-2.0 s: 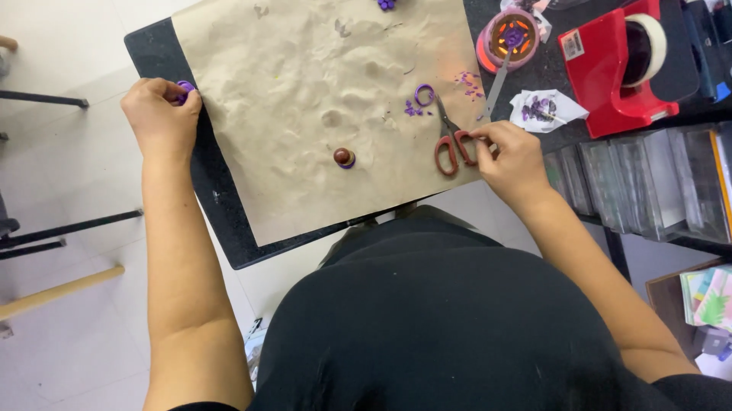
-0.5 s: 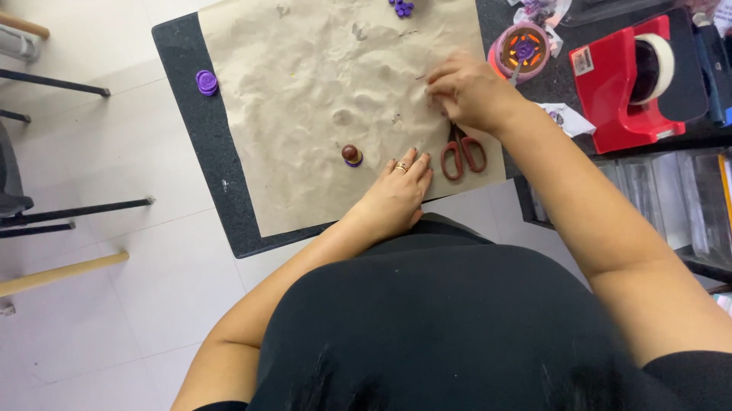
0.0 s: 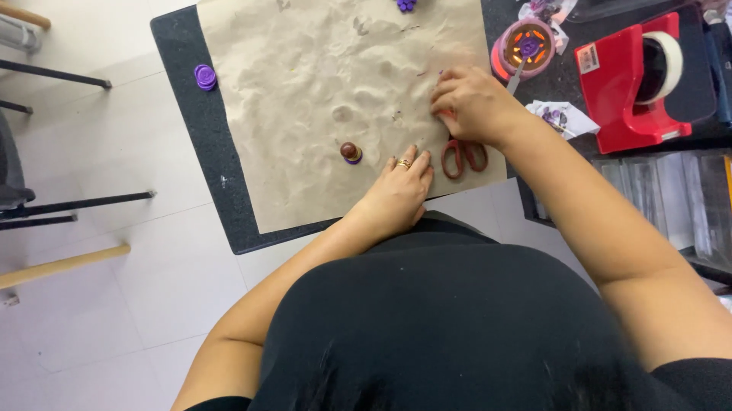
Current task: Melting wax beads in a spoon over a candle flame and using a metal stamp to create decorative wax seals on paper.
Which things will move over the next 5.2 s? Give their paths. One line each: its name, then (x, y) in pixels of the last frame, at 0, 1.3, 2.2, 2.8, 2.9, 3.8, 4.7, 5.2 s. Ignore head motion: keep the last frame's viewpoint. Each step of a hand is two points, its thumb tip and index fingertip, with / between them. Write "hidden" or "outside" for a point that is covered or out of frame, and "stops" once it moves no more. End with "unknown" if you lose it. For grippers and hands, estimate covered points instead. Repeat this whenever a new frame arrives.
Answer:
scissors with red-brown handles: (460, 148) (460, 148) (460, 146) (461, 141) (467, 142) (466, 146) (456, 132) (464, 128)
thin purple wax ring trimming: (443, 91) (443, 91) (446, 79) (447, 80) (446, 83) (434, 104) (439, 100) (446, 96)
left hand: (419, 208)/(427, 170) (458, 149)/(455, 145) (465, 87)/(456, 77) (446, 91)/(449, 97) (452, 87)/(453, 94) (438, 110)/(434, 106) (433, 104)/(432, 98) (438, 102)/(437, 95)
right hand: (438, 108)/(433, 114) (507, 157)/(500, 157) (477, 165)/(489, 163) (472, 159)/(482, 147) (479, 164)/(487, 151) (477, 159)/(472, 149) (454, 138)/(458, 129) (468, 135)/(463, 131)

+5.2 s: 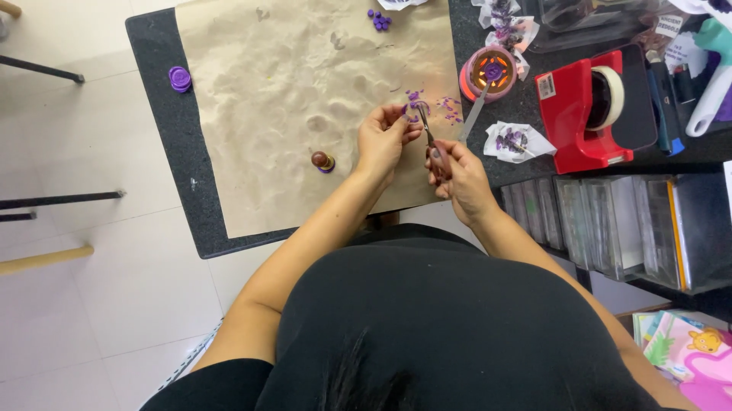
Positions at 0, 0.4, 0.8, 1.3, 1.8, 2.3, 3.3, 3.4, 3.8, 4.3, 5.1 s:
scissors with red-brown handles: (431, 142) (429, 147) (429, 146) (430, 147) (427, 147) (443, 154) (431, 152) (432, 154) (434, 156) (435, 160) (458, 166)
left hand: (406, 116)/(406, 109) (411, 120)/(408, 122) (403, 113)/(404, 110) (403, 115)/(404, 113) (405, 118)/(406, 115) (418, 107)/(416, 104) (407, 126)/(409, 123) (409, 126)/(410, 123) (410, 126)/(404, 122) (411, 123)/(411, 116) (432, 131)/(426, 129)
right hand: (432, 148)/(429, 145) (433, 157)/(428, 152) (429, 159)/(428, 150) (436, 155)/(428, 155) (428, 155)/(426, 149) (446, 165)/(441, 159) (433, 160)/(430, 152) (435, 162)/(431, 154) (440, 161)/(433, 160) (436, 170)/(436, 158) (519, 160)/(514, 156)

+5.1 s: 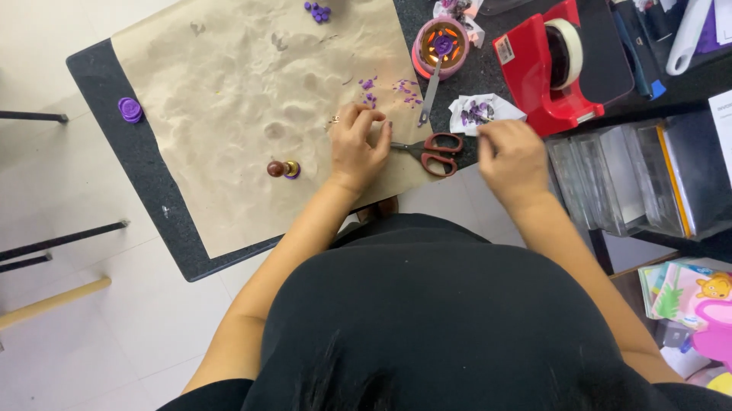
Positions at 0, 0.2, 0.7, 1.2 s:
small pale wooden stick: (486, 120) (496, 122) (503, 189) hidden
left hand: (388, 121)/(381, 121) (403, 136)/(389, 126) (416, 149)/(396, 117) (410, 145)/(396, 127)
right hand: (484, 136)/(478, 133) (507, 129)/(505, 124) (497, 187)/(498, 178) (502, 169)/(497, 163)

